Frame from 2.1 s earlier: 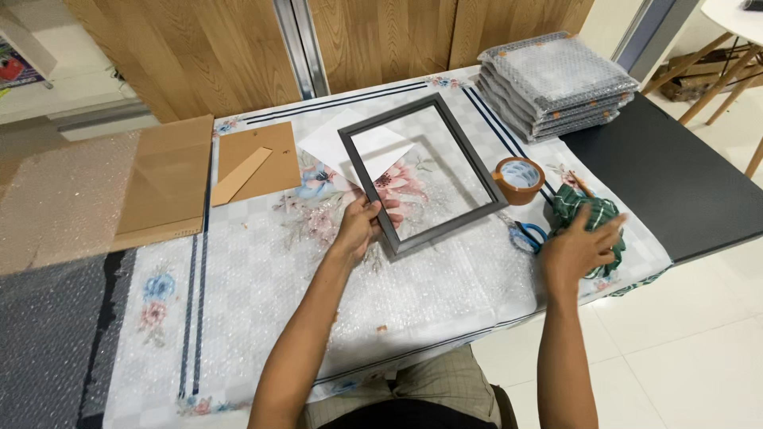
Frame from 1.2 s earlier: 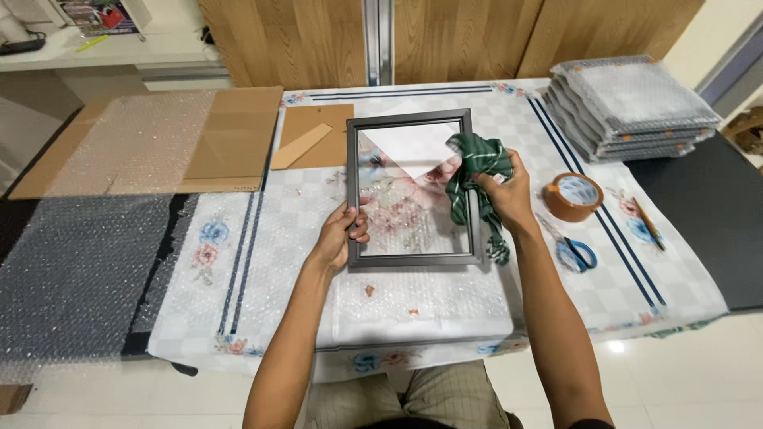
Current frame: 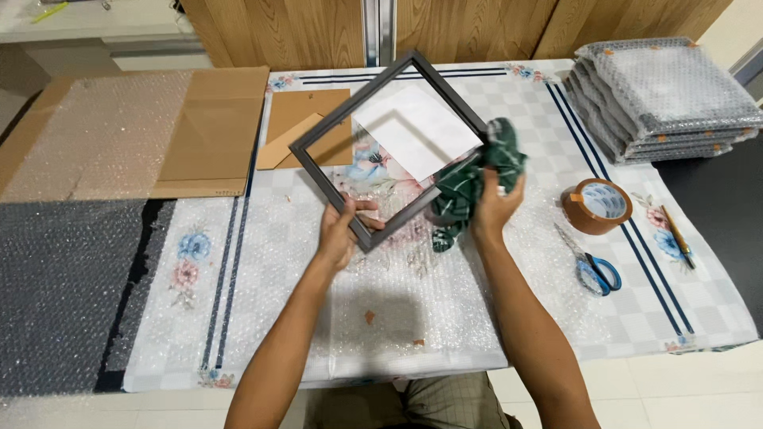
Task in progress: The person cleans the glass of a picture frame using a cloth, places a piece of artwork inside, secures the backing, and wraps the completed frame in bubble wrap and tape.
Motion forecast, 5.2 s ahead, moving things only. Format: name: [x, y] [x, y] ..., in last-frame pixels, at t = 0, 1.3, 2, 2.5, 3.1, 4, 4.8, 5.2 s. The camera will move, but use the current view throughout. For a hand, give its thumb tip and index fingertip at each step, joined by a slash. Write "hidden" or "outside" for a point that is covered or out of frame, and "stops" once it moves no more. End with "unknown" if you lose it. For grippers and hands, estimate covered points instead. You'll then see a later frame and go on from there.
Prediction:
black picture frame: [391, 149] [397, 149] [386, 155] [350, 139] [408, 154] [420, 207] [427, 226] [379, 147]
green plaid cloth: [477, 179] [463, 194] [466, 194] [429, 204] [486, 192] [512, 171] [510, 244] [480, 173]
left hand: [347, 200]/[348, 200] [368, 199]/[389, 201] [341, 204]/[340, 178] [335, 200]/[332, 193] [352, 206]/[352, 188] [347, 203]/[358, 190] [342, 234]/[338, 196] [304, 206]/[324, 205]
right hand: [475, 167]/[492, 161] [464, 179]/[470, 180] [445, 193]/[455, 177] [421, 196]/[423, 183] [511, 179]/[502, 185] [501, 159]/[507, 168] [529, 163]/[502, 176] [461, 171]/[482, 151]

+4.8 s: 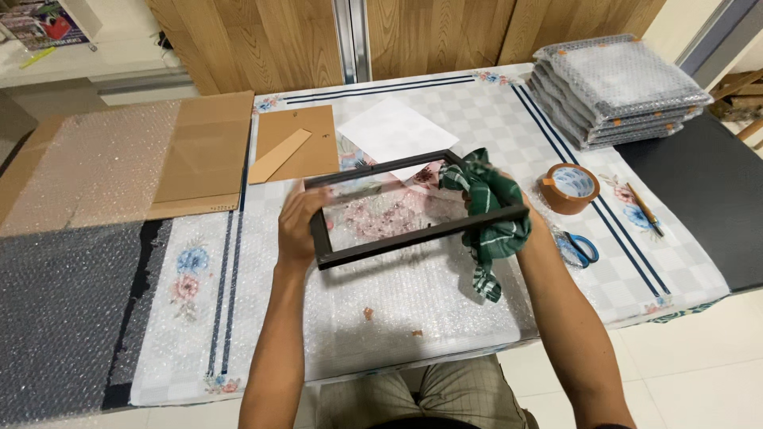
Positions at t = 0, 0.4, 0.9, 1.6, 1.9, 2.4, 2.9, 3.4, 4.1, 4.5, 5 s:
black picture frame: [412, 205] [362, 138] [407, 177] [405, 170] [360, 138] [388, 162] [330, 133] [374, 154] [423, 212] [383, 237] [369, 257]
green plaid cloth: [489, 214] [455, 150] [316, 149] [310, 195] [336, 236] [445, 113] [482, 178] [532, 133] stops
left hand: [335, 220]/[328, 186] [297, 197]/[316, 195] [339, 201]/[341, 184] [329, 198]/[342, 187] [297, 194]/[302, 173] [305, 199]/[323, 189] [272, 199]/[284, 182] [314, 204]/[328, 196] [334, 225]/[355, 180] [318, 239]/[298, 190] [309, 262]/[300, 224]
right hand: [496, 138]/[476, 156] [437, 150]/[455, 132] [344, 148]/[328, 132] [339, 201]/[319, 175] [354, 240]/[338, 227] [464, 134]/[458, 102] [494, 157]/[488, 139] [497, 136]/[530, 138] [487, 197]/[484, 191] [442, 229]/[456, 209] [429, 247]/[435, 229]

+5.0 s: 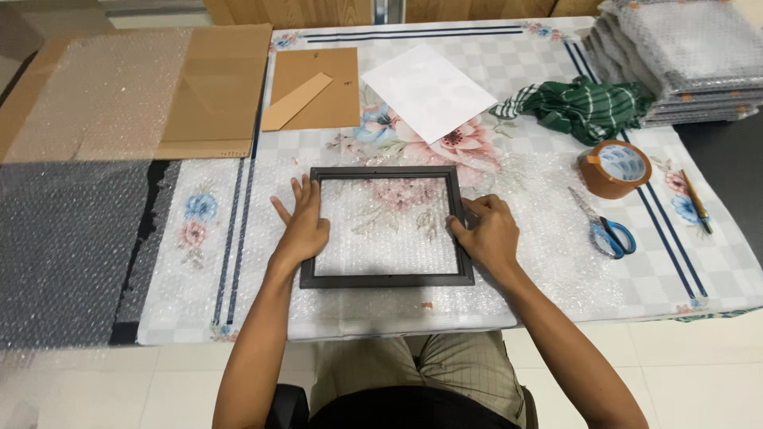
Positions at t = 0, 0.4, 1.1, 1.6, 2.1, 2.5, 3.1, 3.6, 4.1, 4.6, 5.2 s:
black picture frame: [386, 226] [384, 225] [380, 227] [370, 233] [383, 227] [371, 228] stops
left hand: [322, 224]/[315, 183] [318, 219]/[317, 185] [312, 214]/[311, 182] [304, 216]/[302, 184] [310, 215]/[311, 185] [302, 215]/[304, 186] [311, 206]/[303, 181] [311, 169]/[304, 169] [269, 167]/[257, 154] [268, 169]/[257, 157] [225, 142]/[238, 144]
right hand: [453, 223]/[462, 203] [450, 223]/[463, 204] [448, 223]/[459, 201] [437, 228]/[439, 208] [447, 222]/[452, 201] [437, 222]/[441, 206] [440, 214]/[442, 207] [414, 170]/[417, 172] [275, 140]/[273, 143] [259, 132]/[262, 139] [259, 129]/[260, 136]

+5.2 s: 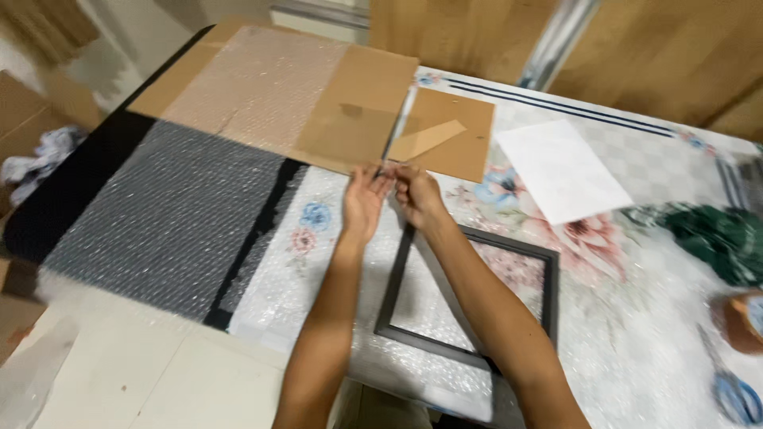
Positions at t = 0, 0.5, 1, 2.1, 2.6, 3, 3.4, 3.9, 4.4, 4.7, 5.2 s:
green plaid cloth: [718, 242] [718, 242] [714, 233] [517, 211] [497, 193] [498, 188] [517, 190] [490, 196] [494, 201] [518, 205] [474, 204]
clear glass pane: [364, 141] [487, 180] [628, 214] [578, 196] [593, 199] [579, 191] [595, 193] [552, 189] [553, 190] [562, 189] [574, 199]
left hand: [362, 164]/[369, 167] [471, 210]/[463, 189] [615, 270]/[610, 245] [540, 252]/[535, 226] [566, 272]/[562, 292] [532, 257]/[526, 241] [546, 266]/[541, 236] [506, 251]/[508, 220] [523, 252]/[516, 221] [529, 251]/[519, 216] [532, 276]/[531, 250]
right hand: [397, 162]/[396, 169] [530, 232]/[524, 237] [701, 253]/[749, 235] [594, 340]/[572, 241] [544, 232]/[547, 191] [545, 228]/[565, 186] [580, 194]/[603, 160] [531, 239]/[534, 199] [539, 242]/[525, 217] [548, 243]/[546, 220] [511, 230]/[508, 202]

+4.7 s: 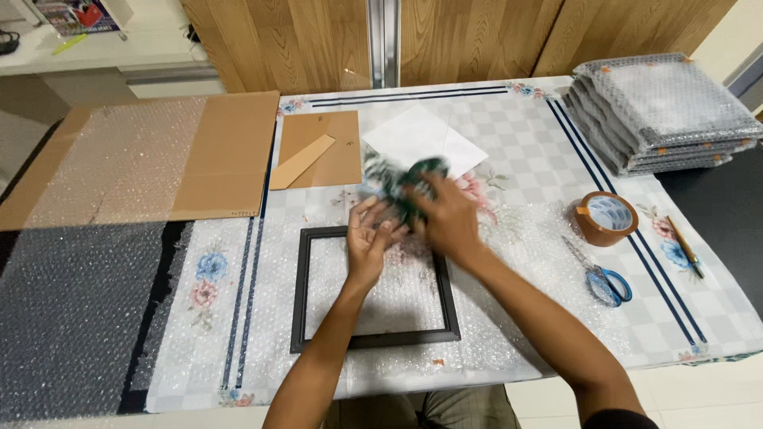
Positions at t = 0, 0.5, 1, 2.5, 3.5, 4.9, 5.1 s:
green plaid cloth: [403, 188] [361, 199] [403, 182] [444, 149] [489, 200] [472, 122] [356, 190]
clear glass pane: [389, 164] [406, 169] [406, 170] [423, 178] [436, 172] [421, 180] [421, 180]
left hand: [389, 224]/[373, 198] [407, 244]/[397, 222] [403, 231]/[392, 210] [409, 240]/[405, 211] [412, 236]/[422, 214] [343, 223]/[382, 198] [347, 234]/[371, 217]
right hand: [404, 212]/[398, 194] [364, 212]/[354, 190] [404, 205]/[405, 184] [424, 187]/[423, 167] [476, 179]/[484, 184] [453, 141]/[463, 116] [370, 202]/[362, 175]

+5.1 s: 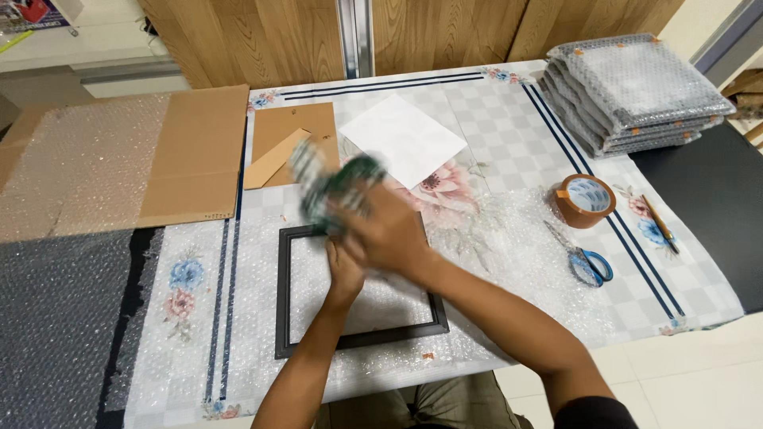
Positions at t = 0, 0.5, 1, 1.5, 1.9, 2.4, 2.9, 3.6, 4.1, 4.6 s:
green plaid cloth: [336, 188] [345, 190] [492, 202] [503, 201] stops
clear glass pane: [403, 174] [403, 176] [397, 178] [385, 218] [360, 273] [355, 274] stops
left hand: [329, 234]/[354, 214] [339, 233]/[375, 239] [338, 217]/[357, 193] [292, 205]/[344, 203] [283, 246]/[286, 235] [283, 250]/[286, 246] [289, 254]/[287, 246] [288, 254]/[287, 246] [292, 257]/[289, 248] [294, 256]/[292, 235]
right hand: [352, 201]/[341, 172] [341, 225]/[349, 183] [482, 190]/[499, 176] [450, 185]/[443, 176] [415, 237]/[406, 235] [403, 247]/[399, 244] [397, 255]/[401, 243] [405, 262]/[423, 246] [407, 262]/[423, 245] [407, 265]/[421, 234]

